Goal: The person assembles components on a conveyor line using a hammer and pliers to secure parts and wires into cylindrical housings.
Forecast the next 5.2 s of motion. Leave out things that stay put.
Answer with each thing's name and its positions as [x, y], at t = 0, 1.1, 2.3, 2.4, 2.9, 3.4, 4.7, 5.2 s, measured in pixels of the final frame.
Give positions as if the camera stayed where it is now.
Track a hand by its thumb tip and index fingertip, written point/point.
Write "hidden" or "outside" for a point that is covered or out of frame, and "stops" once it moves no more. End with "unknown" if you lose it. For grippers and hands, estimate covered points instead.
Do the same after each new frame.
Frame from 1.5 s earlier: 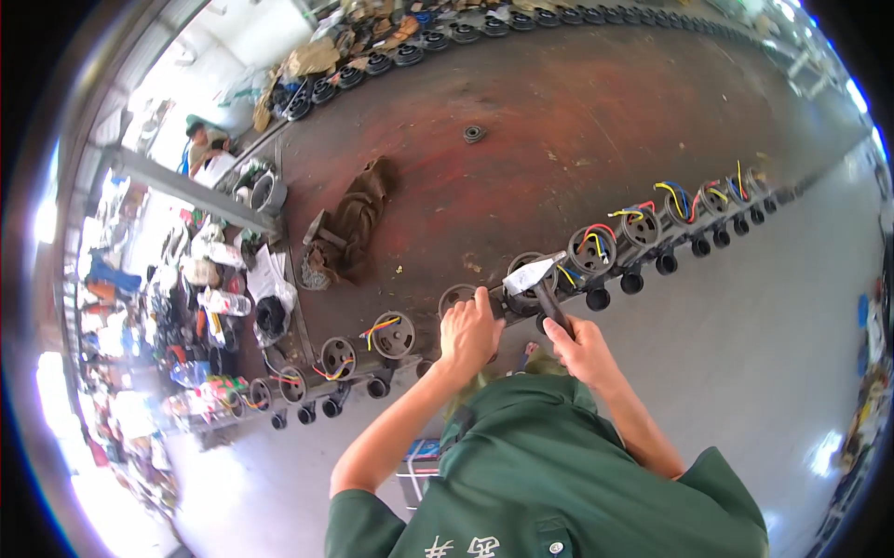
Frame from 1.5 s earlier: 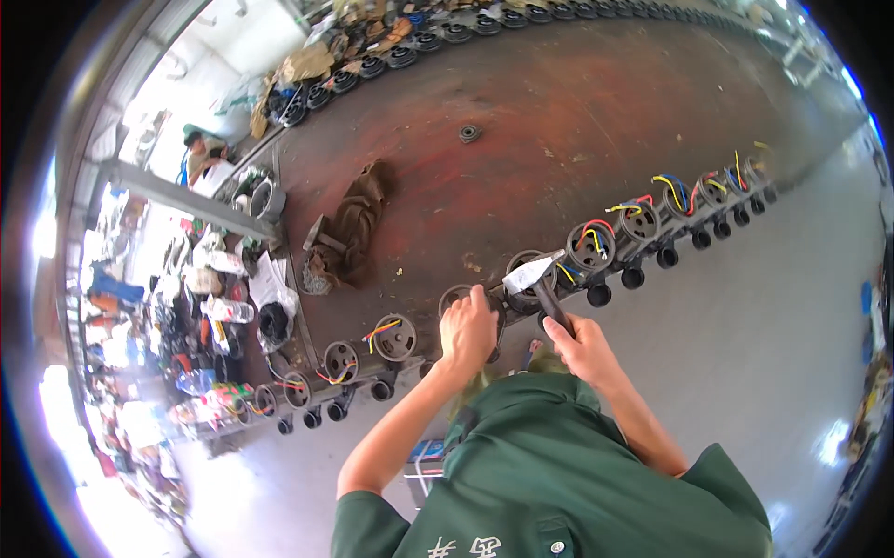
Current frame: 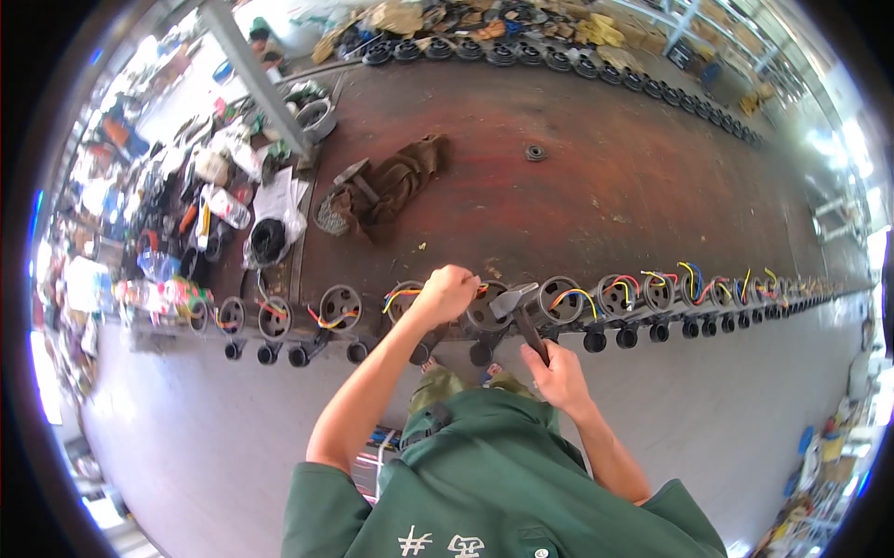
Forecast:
steel hammer with dark handle: [521, 312] [523, 311] [534, 294] [541, 305] [515, 318] [516, 323] [640, 298] [603, 306]
red, yellow and blue wire bundle: [482, 289] [481, 286] [485, 284] [488, 282] [483, 282] [482, 283] [497, 306] [497, 306]
red, yellow and blue wire bundle: [574, 297] [574, 297] [574, 297] [574, 297] [574, 297] [574, 297] [574, 297] [548, 322]
left hand: [477, 279]/[466, 295] [480, 271]/[477, 287] [484, 268]/[481, 284] [484, 268]/[483, 284] [478, 267]/[477, 286] [474, 264]/[476, 282] [562, 293]/[555, 290] [543, 334]/[552, 324]
right hand: [525, 347]/[534, 359] [526, 339]/[540, 346] [543, 326]/[546, 351] [534, 336]/[542, 353] [523, 342]/[531, 356] [514, 346]/[523, 359] [638, 331]/[629, 345] [611, 335]/[610, 349]

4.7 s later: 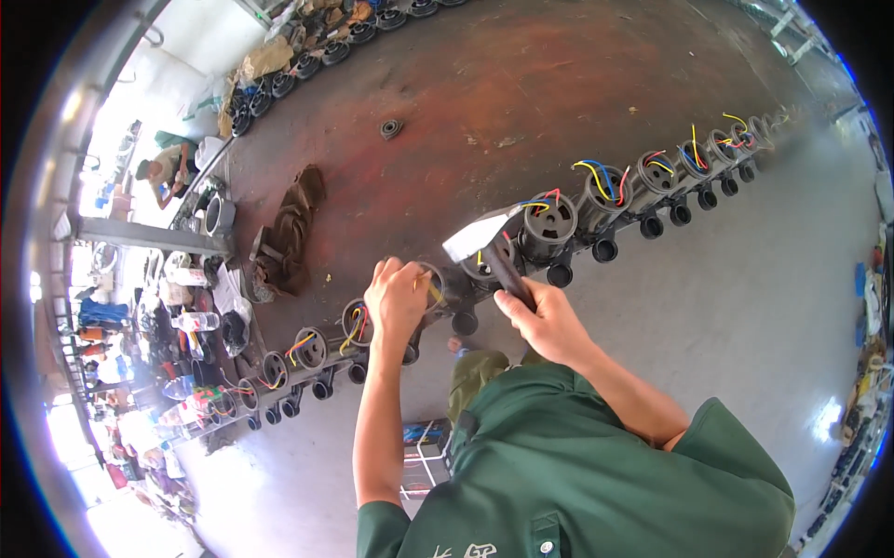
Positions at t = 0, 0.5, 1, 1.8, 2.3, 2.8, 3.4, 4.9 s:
steel hammer with dark handle: [494, 252] [462, 278] [452, 262] [459, 269] [460, 269] [452, 275] [451, 271] [514, 243]
red, yellow and blue wire bundle: [432, 287] [420, 316] [440, 307] [431, 311] [434, 311] [426, 314] [434, 293] [434, 293]
red, yellow and blue wire bundle: [483, 254] [483, 254] [483, 254] [483, 254] [483, 254] [483, 254] [483, 254] [478, 218]
left hand: [425, 277]/[418, 278] [430, 325]/[427, 315] [469, 313]/[458, 309] [465, 314]/[453, 310] [472, 319]/[463, 312] [469, 321]/[461, 309] [448, 319]/[423, 315] [482, 213]/[476, 213]
right hand: [500, 297]/[508, 312] [479, 309]/[497, 319] [475, 290]/[494, 302] [473, 294]/[496, 299] [476, 292]/[498, 304] [470, 296]/[493, 310] [486, 291]/[509, 302] [535, 271]/[558, 272]

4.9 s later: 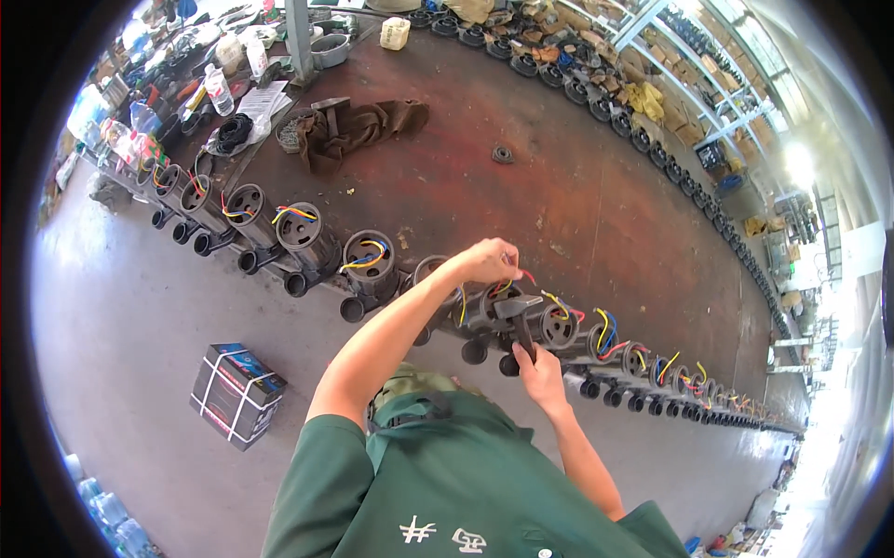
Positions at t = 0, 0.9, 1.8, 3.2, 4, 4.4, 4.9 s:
steel hammer with dark handle: [520, 318] [501, 339] hidden [575, 336] [569, 332] [567, 340] [569, 340]
red, yellow and blue wire bundle: [514, 279] [507, 274] [500, 275] hidden hidden [521, 296] [521, 296]
left hand: [519, 279]/[512, 274] [497, 264]/[489, 267] [500, 265]/[489, 267] [553, 291]/[545, 291] [554, 288]/[547, 287] [555, 289]/[549, 288] [551, 292]/[538, 292]
right hand: [518, 349]/[525, 364] [498, 342]/[500, 351] [495, 338]/[494, 349] [570, 363]/[564, 375] [565, 359]/[562, 374] [561, 362]/[556, 378] [559, 359]/[551, 376]

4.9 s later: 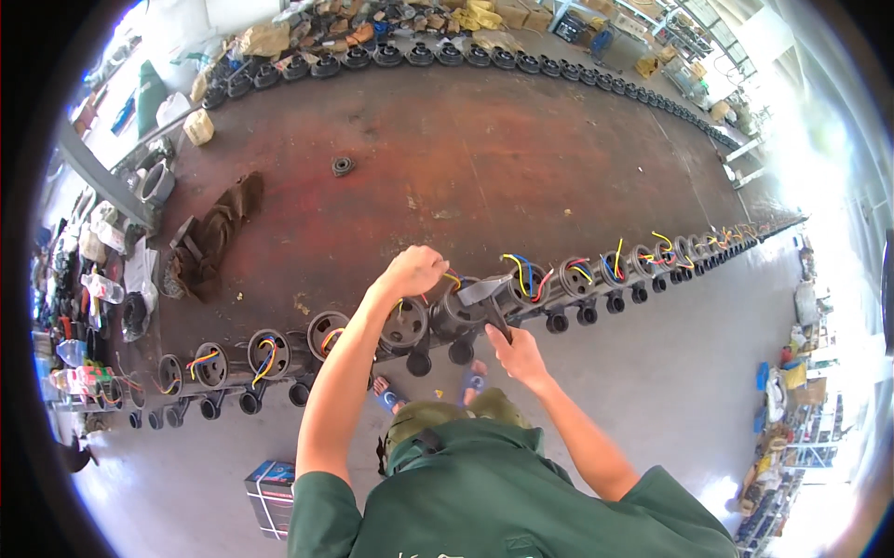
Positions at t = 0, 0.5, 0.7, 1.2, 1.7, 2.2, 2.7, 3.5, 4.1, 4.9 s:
steel hammer with dark handle: [490, 303] [475, 294] [542, 269] [573, 272] [535, 286] [542, 272] [553, 267] [551, 277] [557, 269] [544, 275]
red, yellow and blue wire bundle: [453, 280] [431, 283] [436, 284] [450, 284] stops
red, yellow and blue wire bundle: [525, 275] [525, 275] [525, 275] [521, 292] [517, 308] [518, 308] [518, 306] [523, 306] [525, 308] [483, 314]
left hand: [446, 268]/[436, 274] [424, 272]/[414, 278] [487, 284]/[488, 269] [520, 295]/[511, 289] [518, 317]/[508, 329] [523, 319]/[519, 340] [521, 312]/[520, 327] [525, 314]/[525, 324] [525, 318]/[525, 325] [493, 323]/[489, 327]
right hand: [490, 328]/[495, 346] [498, 321]/[501, 331] [560, 301]/[552, 313] [581, 304]/[580, 319] [554, 310]/[559, 317] [559, 297]/[563, 312] [568, 294]/[573, 309] [562, 301]/[571, 315] [571, 294]/[575, 312] [568, 291]/[563, 307]

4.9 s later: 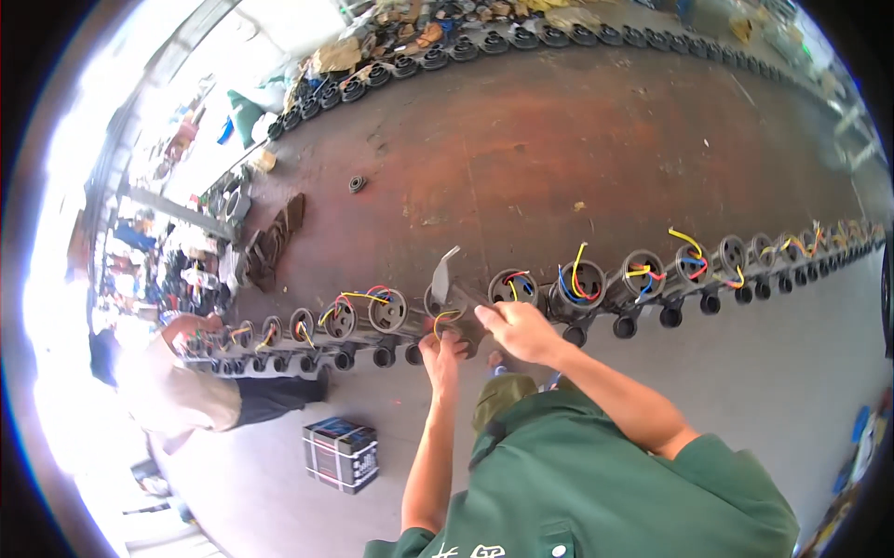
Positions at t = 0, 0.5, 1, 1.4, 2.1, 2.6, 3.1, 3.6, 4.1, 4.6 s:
steel hammer with dark handle: [457, 290] [575, 278] [578, 288] [568, 285] [565, 292] [566, 295] [570, 296] [563, 296] [567, 296] [550, 292]
red, yellow and blue wire bundle: [443, 321] [441, 310] [438, 295] stops
red, yellow and blue wire bundle: [514, 285] [514, 285] [516, 280] [507, 282] [493, 287] [492, 284] [491, 280] [519, 293] [519, 294] [520, 325]
left hand: [445, 331]/[451, 334] [470, 309]/[464, 293] [513, 282]/[520, 269] [506, 274]/[505, 273] [490, 302]/[503, 286] [502, 293]/[502, 282] [492, 276]/[491, 286] [516, 322]/[493, 308] [515, 299]/[504, 293] [526, 324]/[516, 332]
right hand: [482, 310]/[494, 327] [574, 318]/[570, 336] [576, 325]/[574, 347] [566, 325]/[566, 345] [560, 333]/[558, 342] [562, 335]/[560, 348] [565, 333]/[562, 347] [561, 332]/[564, 349] [564, 331]/[569, 350] [552, 327]/[554, 339]

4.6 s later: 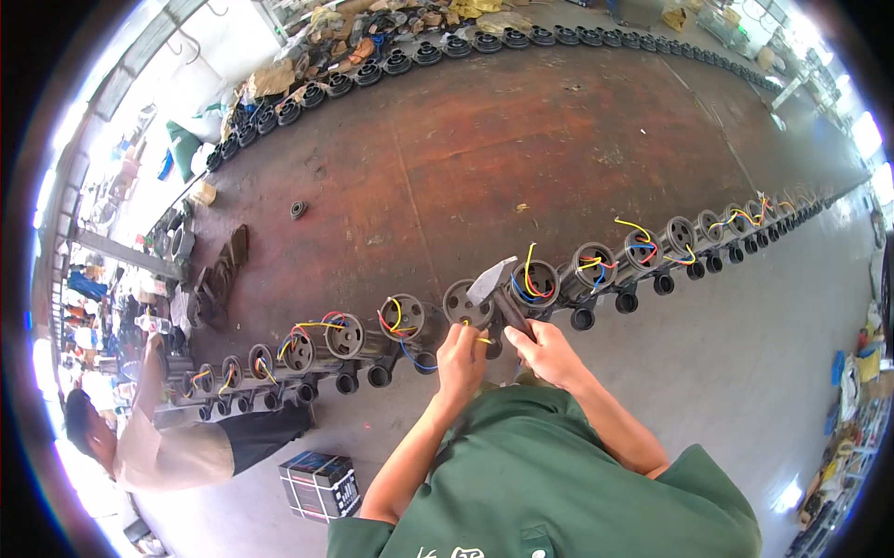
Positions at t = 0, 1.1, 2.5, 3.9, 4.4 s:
red, yellow and blue wire bundle: [476, 333] [473, 327] [477, 321] [468, 313] [468, 313]
left hand: [482, 331]/[474, 341] [502, 334]/[492, 340] [505, 337]/[499, 337] [477, 362]/[464, 363] [237, 427]/[324, 461]
right hand: [509, 331]/[513, 342] [510, 324]/[525, 330] [511, 325]/[526, 329] [503, 327]/[517, 328] [500, 327]/[516, 328]

